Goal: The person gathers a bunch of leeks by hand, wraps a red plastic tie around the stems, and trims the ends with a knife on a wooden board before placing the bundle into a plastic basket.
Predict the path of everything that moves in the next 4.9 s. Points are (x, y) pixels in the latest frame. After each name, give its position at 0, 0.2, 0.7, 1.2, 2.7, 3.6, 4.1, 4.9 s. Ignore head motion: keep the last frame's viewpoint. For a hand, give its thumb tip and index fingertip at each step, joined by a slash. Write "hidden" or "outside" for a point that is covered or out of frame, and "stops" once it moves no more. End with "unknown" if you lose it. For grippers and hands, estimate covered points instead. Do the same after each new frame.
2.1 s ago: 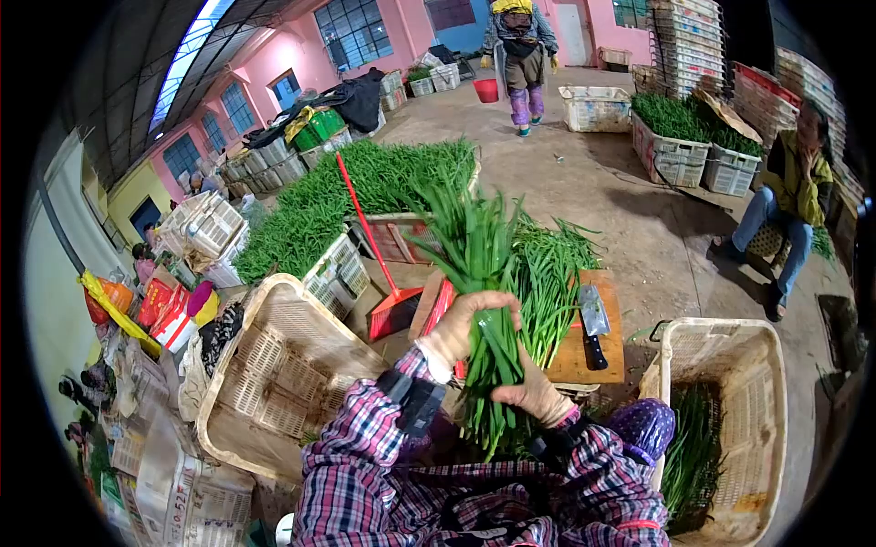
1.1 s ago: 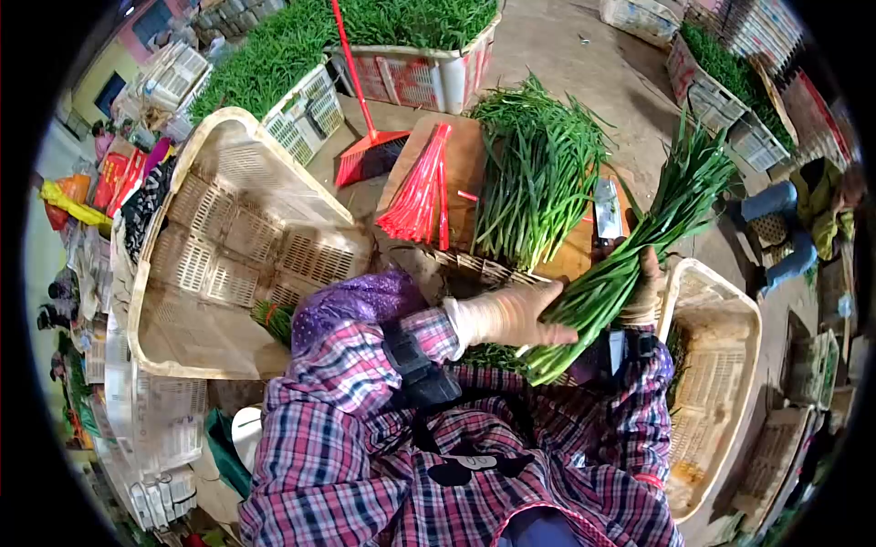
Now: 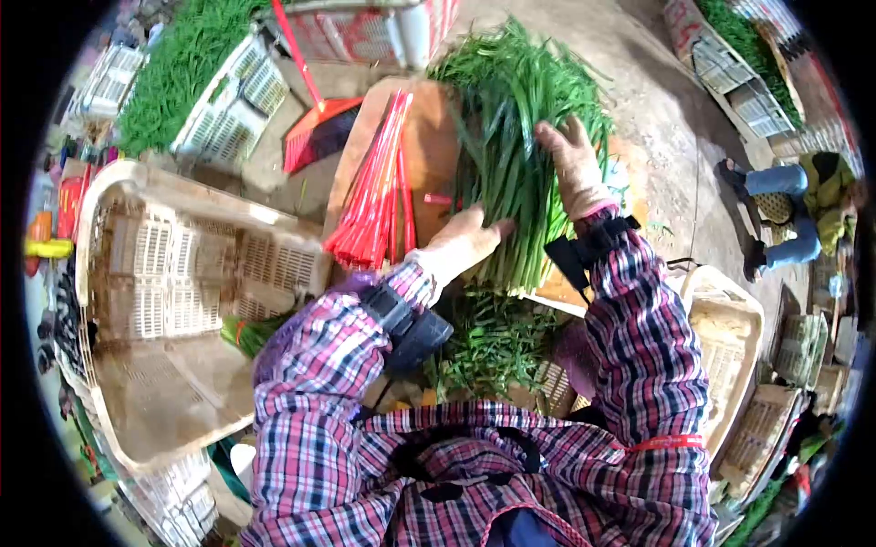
red plastic tie: (438, 200) (438, 200) (438, 200) (440, 200) (469, 186) (435, 194) (430, 194) (440, 194)
left hand: (509, 220)/(495, 205) (510, 223)/(486, 207) (514, 230)/(479, 213) (446, 202)/(446, 201) (476, 184)/(466, 195) (450, 190)/(449, 195) (443, 192)/(443, 195) (442, 193)/(440, 193)
right hand: (539, 120)/(568, 111) (576, 174)/(608, 134) (490, 207)/(479, 191) (503, 200)/(494, 192) (449, 346)/(439, 333) (597, 228)/(601, 224) (596, 222)/(594, 219) (579, 274)/(587, 278)

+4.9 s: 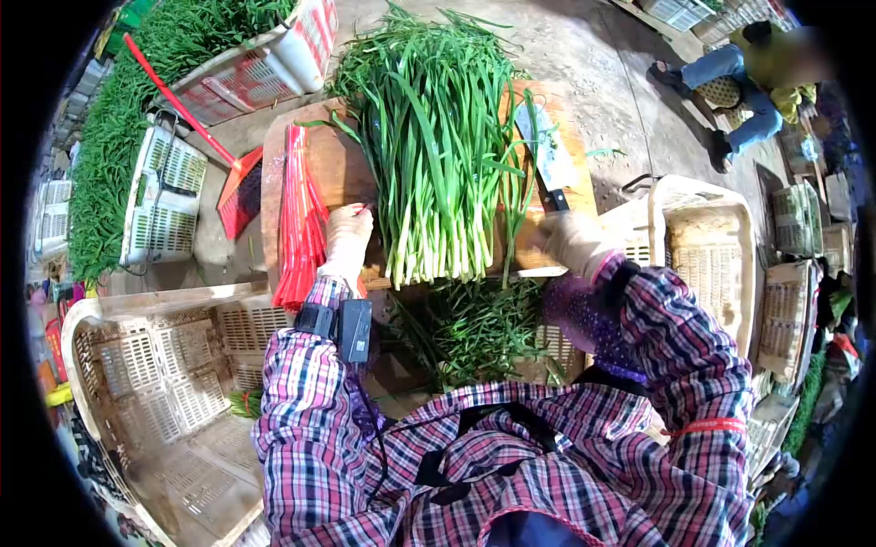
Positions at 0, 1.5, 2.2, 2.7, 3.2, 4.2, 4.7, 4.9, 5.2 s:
bunch of green leeks: (438, 167) (438, 167) (438, 167) (433, 155) (411, 161) (474, 182) (477, 173) (483, 164) (467, 156)
red plastic tie: (365, 208) (361, 213) (356, 208) (361, 201) (383, 233) (387, 224) (389, 220) (386, 209) (380, 209)
left hand: (366, 206)/(366, 206) (371, 207)/(375, 208) (366, 204)/(372, 204) (374, 194)/(377, 194) (335, 199)/(333, 209) (347, 201)/(348, 196) (374, 183)/(370, 186) (374, 181)/(366, 184) (365, 179)/(359, 181)
right hand: (528, 236)/(540, 236) (523, 204)/(522, 199) (514, 198)/(509, 193) (485, 202)/(486, 201) (388, 246)/(391, 238) (353, 258)/(344, 251) (386, 222)/(384, 210) (378, 192)/(390, 186) (365, 182)/(377, 176)

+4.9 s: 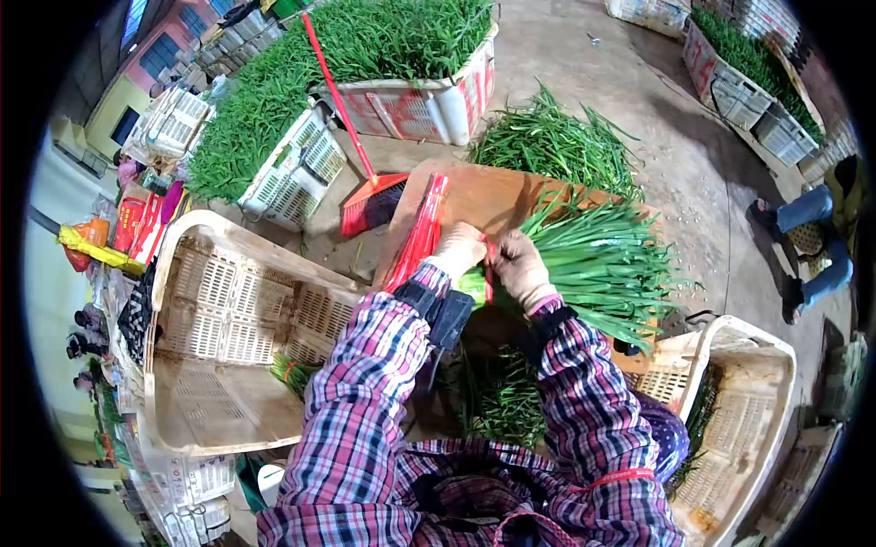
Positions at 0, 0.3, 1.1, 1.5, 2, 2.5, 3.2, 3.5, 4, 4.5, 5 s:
bunch of green leeks: (575, 263) (565, 252) (579, 253) (562, 253) (551, 254) (565, 252) (546, 243) (542, 237) (570, 232) (567, 245) (562, 272)
red plastic tie: (489, 271) (484, 268) (494, 265) (482, 277) (484, 285) (485, 286) (488, 288) (497, 315) (500, 320) (502, 325) (505, 330)
left hand: (487, 245)/(480, 245) (481, 241)/(475, 240) (488, 234)/(479, 242) (475, 262)/(476, 258) (475, 262)/(474, 260) (474, 270)/(475, 266) (480, 274)/(481, 268) (495, 282)/(490, 282) (512, 318)/(510, 317) (529, 324)/(540, 308) (504, 297)/(500, 291)
right hand: (487, 255)/(498, 254) (480, 243)/(491, 242) (496, 242)/(503, 241) (485, 257)/(487, 252) (483, 263)/(486, 256) (486, 261)/(485, 255) (481, 269)/(488, 263) (487, 278)/(481, 271) (493, 293)/(489, 286) (480, 293)/(483, 290) (541, 283)/(537, 282)

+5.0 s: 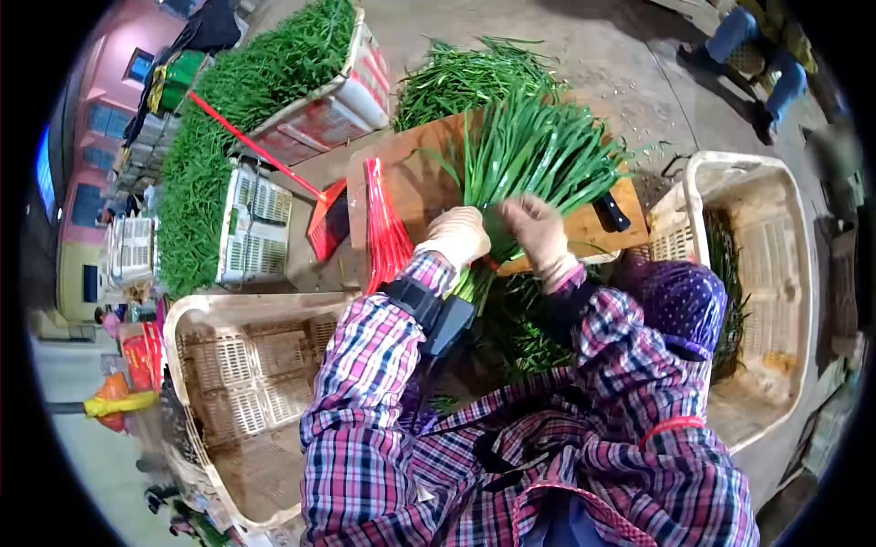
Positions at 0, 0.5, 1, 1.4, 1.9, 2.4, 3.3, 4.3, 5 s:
bunch of green leeks: (517, 185) (518, 194) (523, 177) (516, 174) (494, 205) (508, 187) (511, 191) stops
red plastic tie: (490, 263) (485, 260) (491, 264) (479, 257) (464, 248) (463, 240) (491, 263) (457, 239) (457, 239)
left hand: (475, 234)/(470, 231) (480, 247)/(478, 247) (467, 253)/(463, 250) (522, 246)/(518, 226) (537, 316)/(540, 308) (448, 232)/(445, 228) (478, 234)/(479, 221) (519, 239)/(512, 229) (521, 232)/(517, 231)
right hand: (499, 203)/(497, 204) (486, 262)/(494, 260) (481, 239)/(474, 234) (462, 238)/(459, 235) (475, 177)/(475, 172) (470, 242)/(474, 226) (589, 190)/(582, 176) (635, 238)/(638, 233) (622, 254)/(621, 248)

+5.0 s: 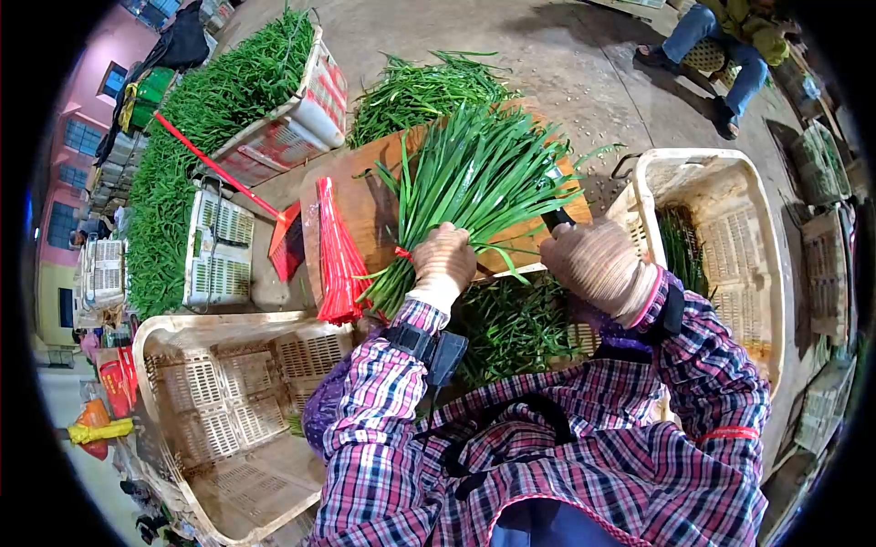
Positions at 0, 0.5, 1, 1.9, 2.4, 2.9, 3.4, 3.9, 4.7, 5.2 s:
bunch of green leeks: (458, 202) (460, 197) (452, 220) (451, 202) (450, 203) (445, 202) (440, 202) (420, 189) (462, 227) (467, 230)
red plastic tie: (402, 253) (402, 253) (422, 281) (418, 273) (418, 269) (418, 270) (418, 265) (407, 246) hidden hidden
single leek leaf: hidden hidden hidden hidden (468, 256) (479, 223) (483, 237) (519, 238) hidden hidden
left hand: (465, 243)/(462, 241) (468, 243)/(459, 233) (410, 269)/(404, 260) (424, 243)/(400, 225) (419, 237)/(418, 230) (418, 234)/(421, 228) (413, 231)/(426, 235) (394, 211)/(420, 221) (435, 279)/(401, 237) (441, 287)/(405, 242)
right hand: (562, 256)/(561, 250) (722, 245)/(724, 242) (685, 531)/(691, 529) (499, 259)/(510, 248) (490, 263)/(497, 249) (492, 211)/(490, 221) (503, 231)/(500, 239) (537, 232)/(528, 237) (649, 513)/(645, 514) (655, 392)/(651, 378)

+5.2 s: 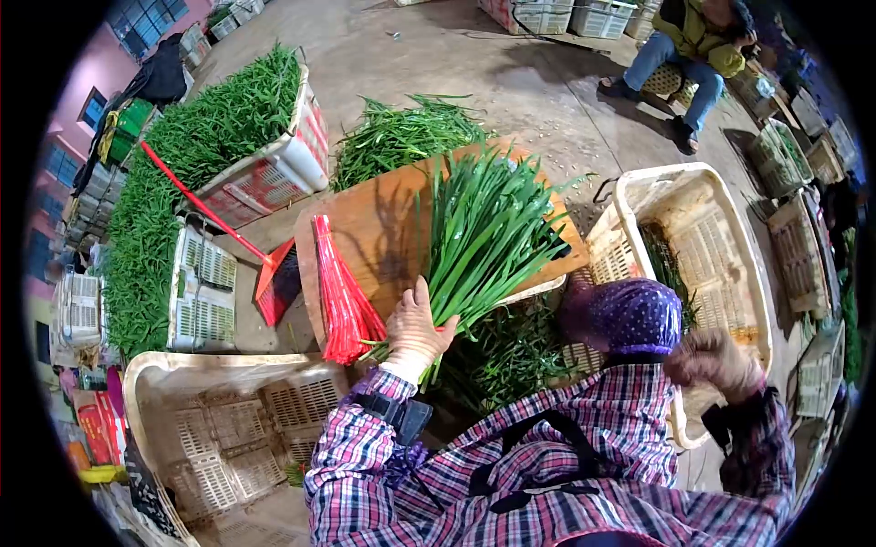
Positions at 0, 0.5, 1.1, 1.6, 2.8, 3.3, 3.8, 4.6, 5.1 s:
bunch of green leeks: (472, 260) (472, 256) (470, 254) (463, 265) (402, 110) (344, 152) (384, 267) (390, 252) (382, 264)
red plastic tie: hidden (441, 336) (441, 334) (429, 326) (440, 221) (457, 217) hidden hidden hidden
cleaver with black handle: (554, 235) (554, 235) (554, 235) (554, 235) (554, 235) (554, 235) (554, 235) (530, 190) (547, 192)
left hand: (452, 317)/(415, 274) (452, 322)/(417, 277) (454, 322)/(419, 277) (433, 272)/(406, 272) (428, 184)/(415, 166) (414, 202)/(403, 184) (445, 334)/(458, 346) (462, 264)/(448, 198) (466, 266)/(452, 220)
right hand: (676, 367)/(669, 358) (492, 196)/(484, 178) (507, 185)/(511, 192) (494, 327)/(493, 324) (453, 157)/(446, 110) (431, 181)/(426, 136) (400, 287)/(393, 250) (533, 223)/(541, 206) (542, 214)/(538, 208)

